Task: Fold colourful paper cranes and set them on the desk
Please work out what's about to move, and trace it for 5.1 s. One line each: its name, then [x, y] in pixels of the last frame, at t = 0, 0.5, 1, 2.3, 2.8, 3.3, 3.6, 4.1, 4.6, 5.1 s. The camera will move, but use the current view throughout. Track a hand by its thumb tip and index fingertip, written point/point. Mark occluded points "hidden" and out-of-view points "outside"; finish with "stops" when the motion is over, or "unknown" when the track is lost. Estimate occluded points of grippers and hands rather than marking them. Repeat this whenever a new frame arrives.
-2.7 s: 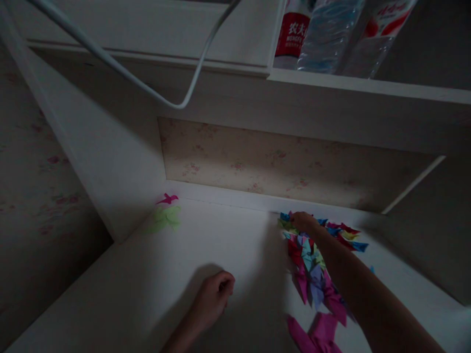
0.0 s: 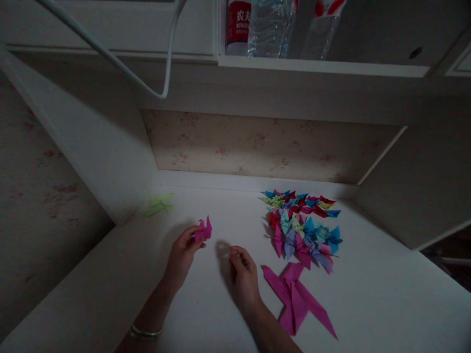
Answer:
small magenta paper crane: [203, 232] [232, 247] [232, 248] [234, 250] stops
left hand: [204, 238]/[203, 229] [227, 252]/[232, 243] [225, 242]/[232, 241] [231, 247]/[233, 247] [230, 247]/[232, 249] [229, 247]/[232, 247] [228, 247]/[231, 247] [228, 247]/[231, 248] [229, 246]/[231, 247] [231, 250]/[233, 247]
right hand: [232, 253]/[230, 252] [243, 246]/[238, 240] [240, 246]/[236, 246] [242, 247]/[238, 247] [242, 247]/[238, 248] stops

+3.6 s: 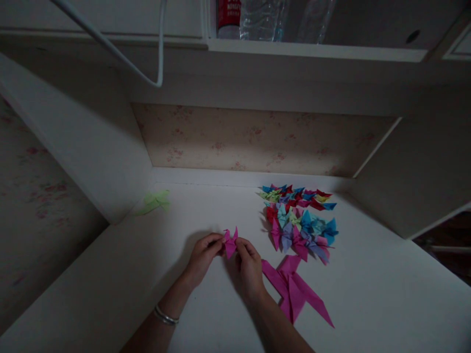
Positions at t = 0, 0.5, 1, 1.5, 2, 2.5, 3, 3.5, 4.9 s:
small magenta paper crane: [230, 244] [230, 243] [230, 243] [231, 246] [231, 246] [230, 248] [230, 248] [229, 247] [285, 255]
right hand: [238, 241]/[234, 243] [238, 241]/[234, 244] [238, 241]/[234, 244] [239, 240]/[236, 245] [241, 242]/[235, 245] [240, 242]/[235, 246] [239, 243]/[234, 247] [239, 243]/[234, 247] [293, 257]/[287, 263]

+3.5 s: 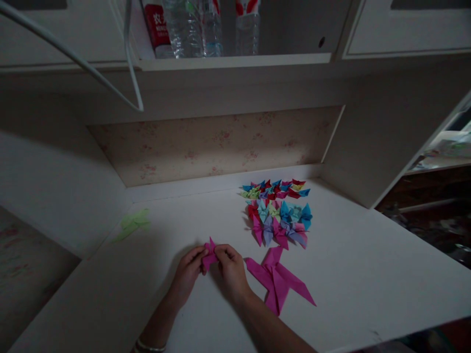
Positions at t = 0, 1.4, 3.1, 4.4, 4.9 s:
small magenta paper crane: [209, 255] [259, 250] [311, 231] stops
left hand: [209, 252]/[210, 251] [205, 253]/[209, 255] [199, 253]/[202, 256] unknown
right hand: [217, 248]/[214, 254] [264, 250]/[262, 256] [320, 260]/[321, 252] [142, 235]/[144, 231] [136, 238]/[136, 234]

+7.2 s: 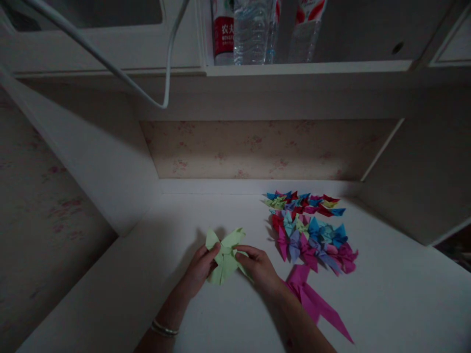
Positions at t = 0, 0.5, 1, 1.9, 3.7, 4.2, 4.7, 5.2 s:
left hand: [222, 245]/[226, 245] [229, 256]/[231, 251] [231, 257]/[231, 251] [232, 257]/[232, 253] [229, 251]/[229, 251] stops
right hand: [236, 253]/[232, 248] [238, 248]/[237, 249] [237, 250]/[241, 253] [236, 252]/[242, 254] [241, 246]/[241, 249] [243, 247]/[238, 245] [244, 248]/[240, 242] [245, 244]/[246, 233]

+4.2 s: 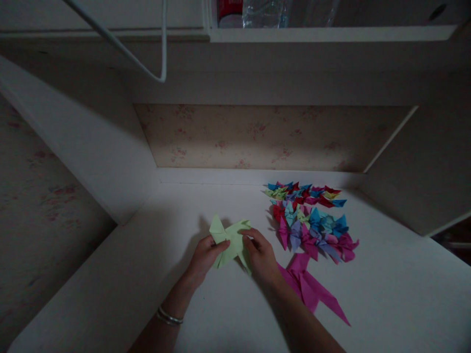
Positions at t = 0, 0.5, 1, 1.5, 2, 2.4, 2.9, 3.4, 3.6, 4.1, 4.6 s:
large light green paper crane: [231, 242] [232, 243] [234, 244] [235, 245] [235, 246] [235, 246] [235, 246] [233, 244] [235, 246] [293, 287] [346, 299]
left hand: [232, 242]/[232, 239] [231, 242]/[231, 239] [231, 242]/[232, 240] [233, 245]/[235, 242] [232, 246]/[234, 242] [233, 246]/[236, 241] [233, 246]/[235, 242] [232, 245]/[234, 241] [234, 247]/[235, 243] [291, 286]/[292, 282] [339, 295]/[333, 296]
right hand: [245, 237]/[240, 234] [246, 238]/[242, 232] [248, 234]/[248, 223] [256, 227]/[251, 224] [262, 224]/[252, 225] [262, 224]/[251, 225] [261, 225]/[251, 227] [254, 227]/[251, 225] [247, 241]/[248, 232] [368, 330]/[366, 314] [412, 335]/[404, 322]

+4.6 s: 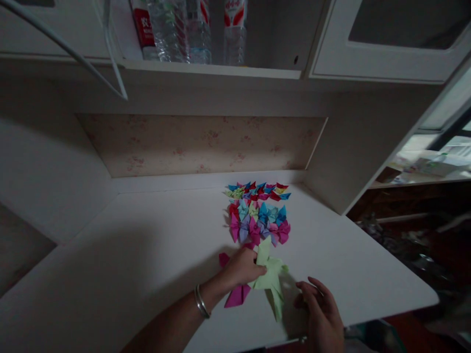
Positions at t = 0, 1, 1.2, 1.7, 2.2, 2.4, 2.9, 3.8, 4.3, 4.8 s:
large light green paper crane: [269, 274] [259, 268] stops
left hand: [264, 271]/[262, 274] [184, 288]/[194, 288] unknown

